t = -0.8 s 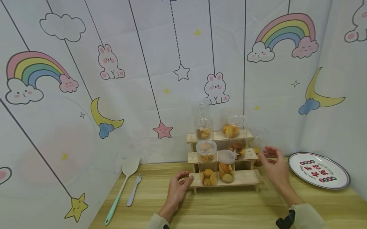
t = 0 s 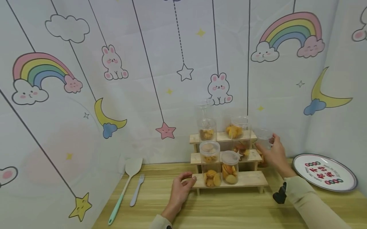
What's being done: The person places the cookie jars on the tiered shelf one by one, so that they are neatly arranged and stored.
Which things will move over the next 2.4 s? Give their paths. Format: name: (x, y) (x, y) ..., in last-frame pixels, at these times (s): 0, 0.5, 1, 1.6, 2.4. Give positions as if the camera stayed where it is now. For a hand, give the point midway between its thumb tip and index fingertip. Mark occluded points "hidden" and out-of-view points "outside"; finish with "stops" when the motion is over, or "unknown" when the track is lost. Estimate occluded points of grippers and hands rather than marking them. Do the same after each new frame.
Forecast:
tall clear cookie jar with lid: (263, 148) (265, 150) (272, 153) (263, 161) (249, 162)
right hand: (260, 137) (264, 140) (271, 142) (261, 148) (247, 152)

